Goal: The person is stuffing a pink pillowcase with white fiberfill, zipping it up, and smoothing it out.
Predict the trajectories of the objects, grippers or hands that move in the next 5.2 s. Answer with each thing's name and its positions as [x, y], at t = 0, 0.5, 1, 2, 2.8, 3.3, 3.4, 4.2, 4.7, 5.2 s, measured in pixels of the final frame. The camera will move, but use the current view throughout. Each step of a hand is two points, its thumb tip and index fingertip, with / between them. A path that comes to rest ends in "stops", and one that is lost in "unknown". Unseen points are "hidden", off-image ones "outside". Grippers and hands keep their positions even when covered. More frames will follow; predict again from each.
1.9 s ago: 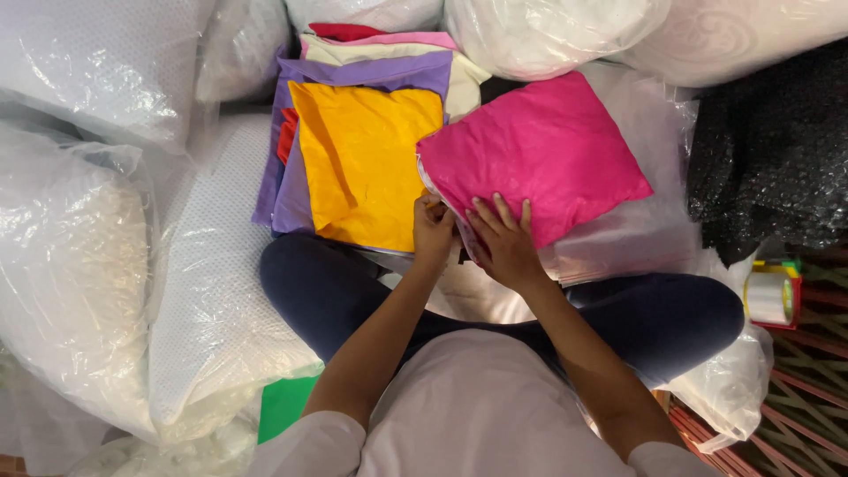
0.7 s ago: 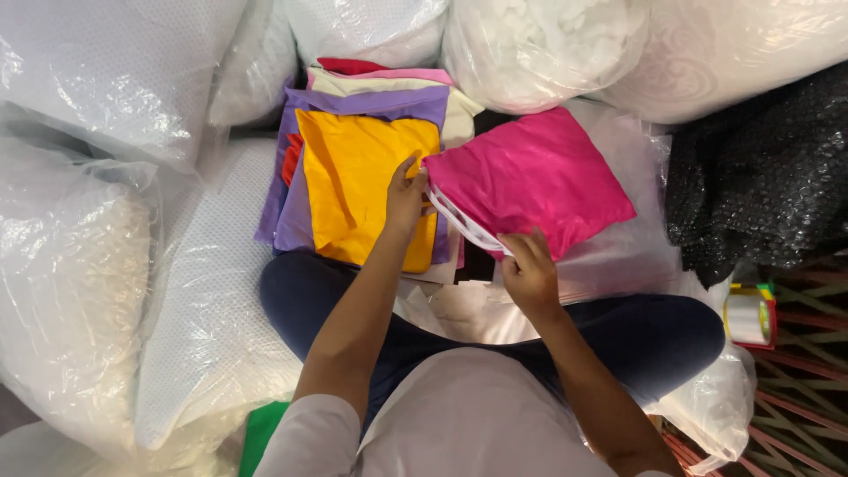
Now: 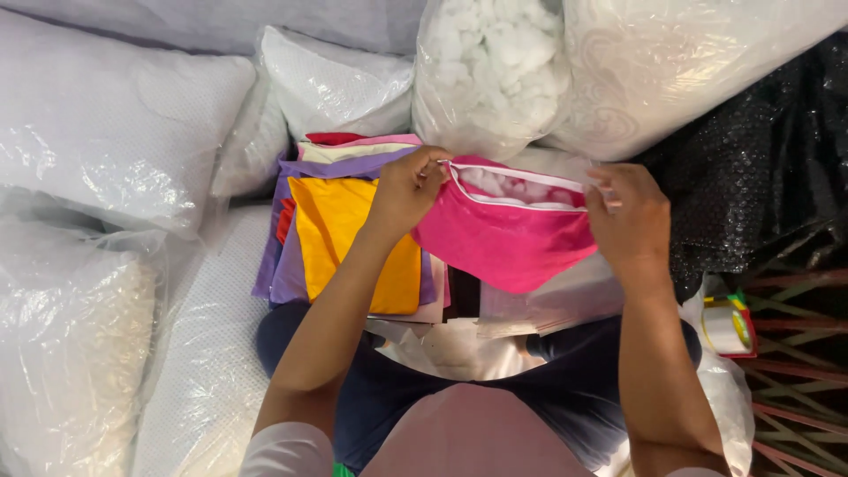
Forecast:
pink zippered pillowcase: [510, 225] [501, 237] [499, 236] [482, 197] [477, 184] [436, 241] [440, 243] [435, 241] [435, 236] [446, 204]
left hand: [438, 172]/[451, 157] [439, 171]/[438, 154] [443, 176]/[429, 153] [390, 153]/[392, 153] [373, 175]/[354, 166] [365, 245]/[386, 242] [388, 254]/[383, 248] [383, 247]/[378, 249] [382, 241]/[378, 244] [384, 211]/[379, 199]
right hand: [590, 189]/[587, 175] [445, 175]/[448, 165] [445, 160]/[456, 159] [582, 150]/[581, 161] [543, 246]/[538, 250] [445, 264]/[443, 236] [444, 258]/[446, 231] [423, 220]/[421, 192] [444, 225]/[447, 192] [438, 273]/[439, 256]

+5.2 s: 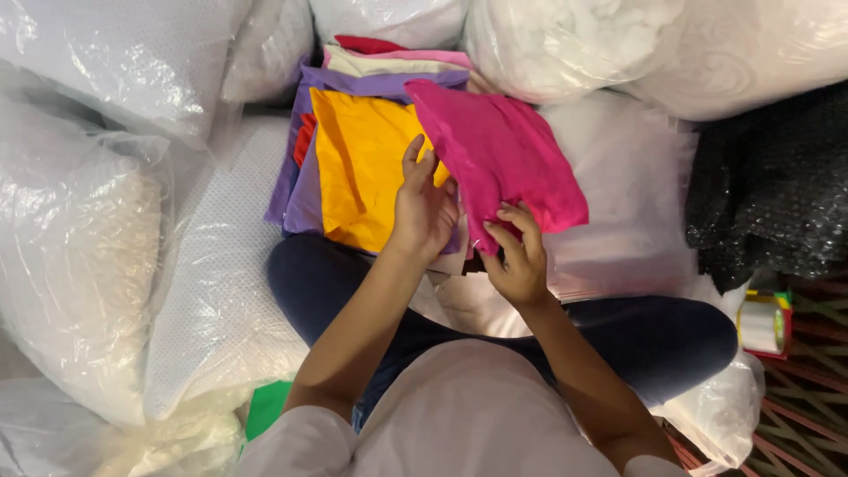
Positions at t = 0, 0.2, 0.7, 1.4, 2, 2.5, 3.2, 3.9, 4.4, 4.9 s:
pink zippered pillowcase: [501, 159] [509, 154] [518, 171] [525, 194] [560, 188] [555, 159] [558, 119] [557, 121] [553, 126] [555, 142]
clump of white fiberfill: hidden hidden hidden hidden hidden hidden outside outside outside [605, 15]
left hand: [427, 156]/[421, 138] [501, 225]/[491, 188] [504, 211]/[510, 206] [426, 150]/[426, 151] [498, 142]/[505, 155] [503, 115]/[539, 86] [521, 92]/[553, 43] [524, 97]/[544, 40] [526, 106]/[554, 46] [525, 113]/[549, 58]
right hand: [476, 237]/[483, 220] [502, 218]/[510, 205] [511, 220]/[518, 211] [608, 215]/[618, 212] [664, 190]/[626, 182] [660, 128]/[636, 130] outside outside outside [595, 25]/outside

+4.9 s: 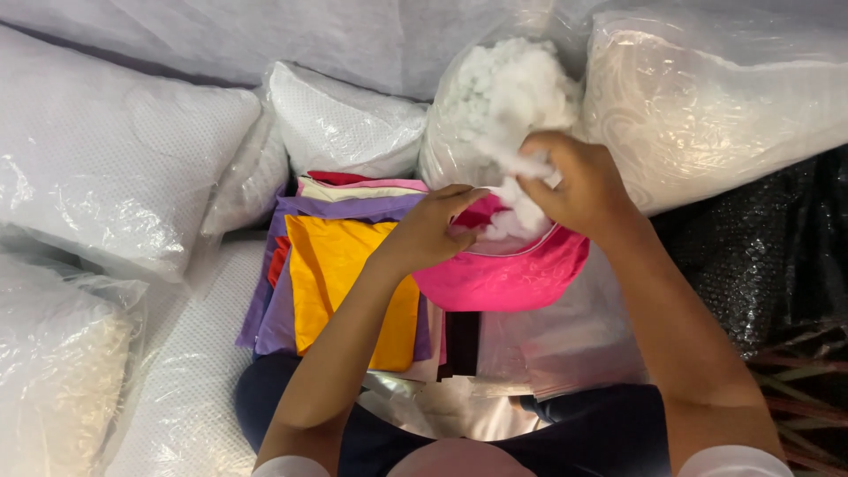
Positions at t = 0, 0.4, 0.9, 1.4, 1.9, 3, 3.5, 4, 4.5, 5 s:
pink zippered pillowcase: [504, 262] [494, 269] [499, 274] [498, 273] [499, 273] [494, 272] [494, 276] [493, 273] [490, 277] [484, 282]
clump of white fiberfill: [525, 172] [505, 227] [507, 234] [502, 231] hidden hidden hidden hidden hidden hidden
left hand: [476, 241]/[489, 200] [472, 255]/[486, 202] [506, 251]/[492, 207] [469, 224]/[483, 218] [480, 238]/[483, 211] [473, 249]/[482, 213] [480, 249]/[487, 212] [470, 254]/[488, 216] [459, 277]/[458, 216] [450, 268]/[442, 222]
right hand: [518, 178]/[526, 153] [534, 239]/[511, 217] [532, 237]/[506, 207] [545, 239]/[540, 231] [547, 241]/[537, 226] [558, 267]/[547, 233] [537, 267]/[528, 251] [552, 266]/[554, 252] [539, 271]/[536, 233] [493, 281]/[473, 248]

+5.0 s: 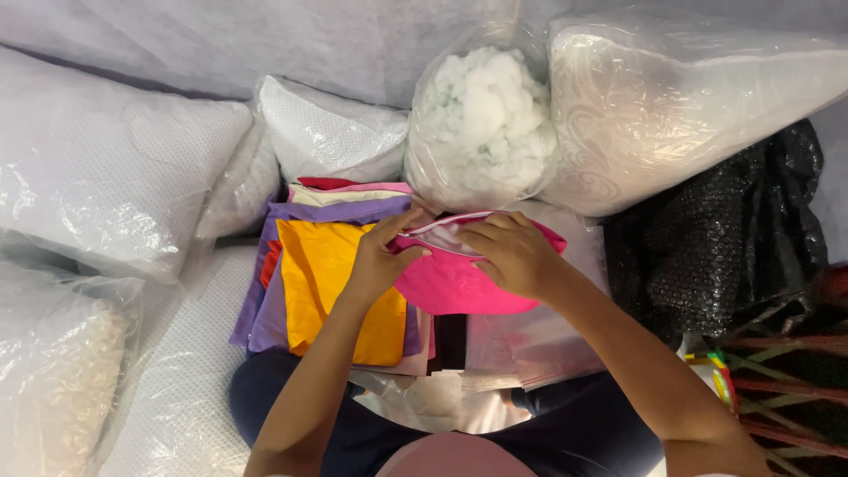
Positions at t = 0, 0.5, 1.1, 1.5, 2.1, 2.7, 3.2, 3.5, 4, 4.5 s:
pink zippered pillowcase: [466, 268] [470, 253] [487, 255] [494, 246] [491, 247] [484, 254] [476, 257] [481, 262] [469, 252] [474, 252]
clump of white fiberfill: hidden hidden hidden [518, 155] [542, 113] [481, 198] [451, 201] [448, 214] [459, 211] hidden
left hand: [434, 256]/[423, 212] [420, 236]/[408, 209] [392, 210]/[410, 198] [420, 184]/[441, 178] [447, 197]/[447, 182] [441, 210]/[445, 190] [426, 204]/[441, 192] [453, 223]/[441, 197] [438, 205]/[432, 188] [443, 215]/[438, 200]
right hand: [476, 267]/[455, 237] [475, 257]/[463, 236] [500, 182]/[495, 165] [511, 163]/[509, 154] [544, 109]/[558, 101] [489, 202]/[478, 179] [458, 218]/[458, 203] [460, 214]/[449, 207] [488, 239]/[473, 218] [498, 250]/[487, 210]

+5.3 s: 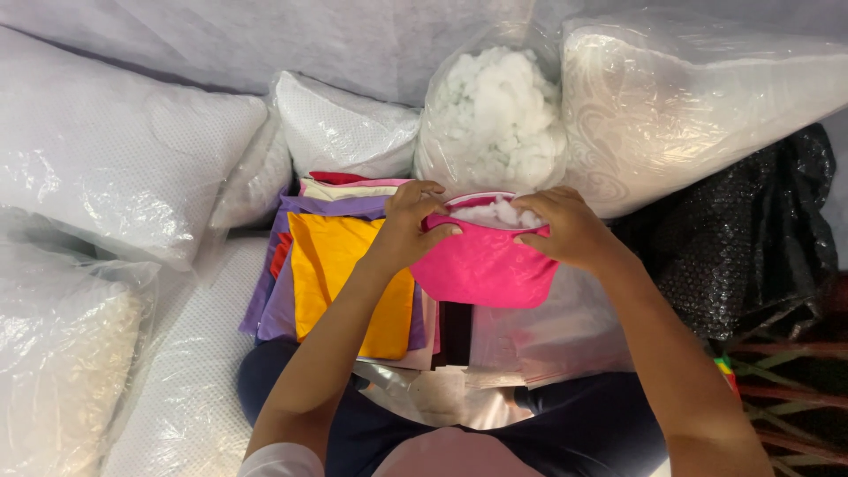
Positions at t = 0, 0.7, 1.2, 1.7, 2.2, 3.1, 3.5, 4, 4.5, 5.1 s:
pink zippered pillowcase: [486, 254] [488, 230] [473, 257] [467, 271] [480, 277] [451, 282] [448, 281] [453, 282] [451, 282] [448, 268]
left hand: [462, 230]/[448, 216] [462, 225]/[436, 216] [449, 259]/[433, 250] [434, 299]/[429, 286] [433, 266]/[434, 261] [394, 300]/[373, 280] [389, 284]/[393, 279] [393, 281]/[396, 273] [408, 293]/[391, 271] [443, 232]/[422, 201]
right hand: [524, 242]/[516, 205] [530, 236]/[553, 209] [516, 268]/[511, 249] [513, 310]/[509, 297] [509, 309]/[503, 299] [419, 347]/[413, 325] [420, 315]/[419, 308] [425, 316]/[424, 297] [412, 311]/[413, 297] [450, 255]/[452, 249]

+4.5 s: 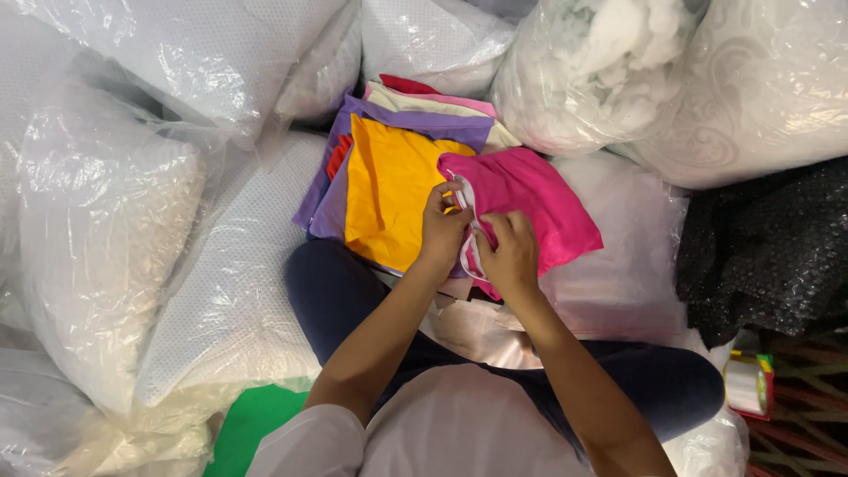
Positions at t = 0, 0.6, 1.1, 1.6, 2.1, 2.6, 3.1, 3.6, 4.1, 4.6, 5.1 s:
pink zippered pillowcase: [523, 212] [540, 191] [527, 208] [531, 207] [538, 202] [544, 204] [545, 205] [559, 201] [565, 195] [559, 197] [555, 196]
left hand: [473, 214]/[459, 187] [544, 149]/[527, 109] [521, 121]/[497, 114] [544, 112]/[537, 112] [549, 90]/[541, 86] [547, 86]/[552, 85] [546, 92]/[551, 96] [555, 88]/[557, 90] [600, 158]/[582, 90] [582, 151]/[599, 127] [575, 121]/[576, 128]
right hand: [474, 233]/[481, 218] [548, 176]/[556, 169] [562, 136]/[556, 118] [572, 134]/[562, 125] [580, 127]/[567, 106] [573, 124]/[575, 115] [599, 109]/[591, 121] [620, 151]/[619, 155] [603, 156]/[610, 152] [605, 155]/[604, 148] [615, 157]/[611, 161]

